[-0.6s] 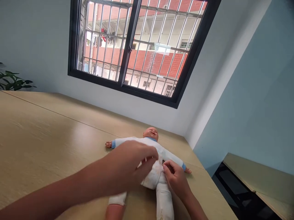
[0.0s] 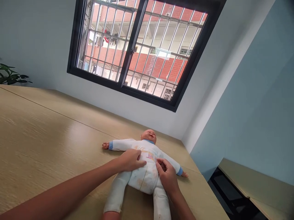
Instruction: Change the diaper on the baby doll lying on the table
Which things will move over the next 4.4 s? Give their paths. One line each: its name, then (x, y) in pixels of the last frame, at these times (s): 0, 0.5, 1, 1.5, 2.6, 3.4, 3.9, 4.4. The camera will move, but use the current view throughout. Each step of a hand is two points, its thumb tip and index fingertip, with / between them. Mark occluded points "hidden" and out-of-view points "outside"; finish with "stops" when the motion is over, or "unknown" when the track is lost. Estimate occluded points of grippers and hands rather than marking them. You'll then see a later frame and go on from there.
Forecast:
white printed diaper: (144, 173) (144, 177) (145, 176) (145, 176) (146, 174) (144, 180) (132, 205) (130, 209)
left hand: (145, 163)/(138, 161) (147, 155)/(137, 164) (131, 166)/(136, 158) (132, 161)/(137, 162) (129, 154)/(127, 152) (141, 158)/(136, 157) (136, 182)/(143, 163) (134, 179)/(140, 162)
right hand: (157, 162)/(156, 162) (157, 161)/(157, 168) (157, 179)/(160, 181) (159, 176)/(160, 179) (171, 170)/(172, 175) (156, 166)/(153, 158) outside outside

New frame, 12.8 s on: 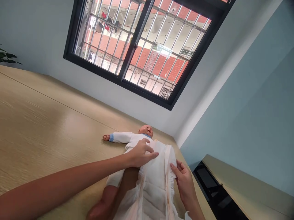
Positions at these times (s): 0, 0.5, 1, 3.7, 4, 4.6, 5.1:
white printed diaper: (154, 186) (153, 186) (153, 186) (152, 182) (152, 184) (153, 174) (152, 173)
left hand: (157, 153)/(154, 158) (149, 159)/(151, 143) (147, 144)/(149, 141) (146, 150)/(150, 140) (147, 147)/(155, 141) (150, 152)/(151, 141) (153, 148)/(148, 149)
right hand: (171, 162)/(171, 160) (170, 166)/(168, 166) (176, 166)/(178, 163) (170, 166)/(168, 164) (171, 158)/(170, 156) (166, 148)/(164, 148) (163, 145)/(162, 144)

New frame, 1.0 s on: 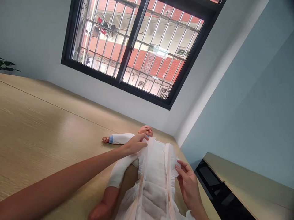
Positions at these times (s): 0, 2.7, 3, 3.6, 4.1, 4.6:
white printed diaper: (154, 185) (153, 182) (153, 183) (153, 173) stops
left hand: (146, 144)/(148, 141) (146, 150)/(150, 140) (147, 147)/(154, 140) (150, 152)/(150, 141) (152, 147)/(148, 148) (153, 145)/(146, 146)
right hand: (176, 164)/(178, 161) (170, 165)/(168, 163) (171, 156)/(170, 155) (166, 147)/(163, 147) (162, 144)/(162, 143) (159, 140)/(161, 136)

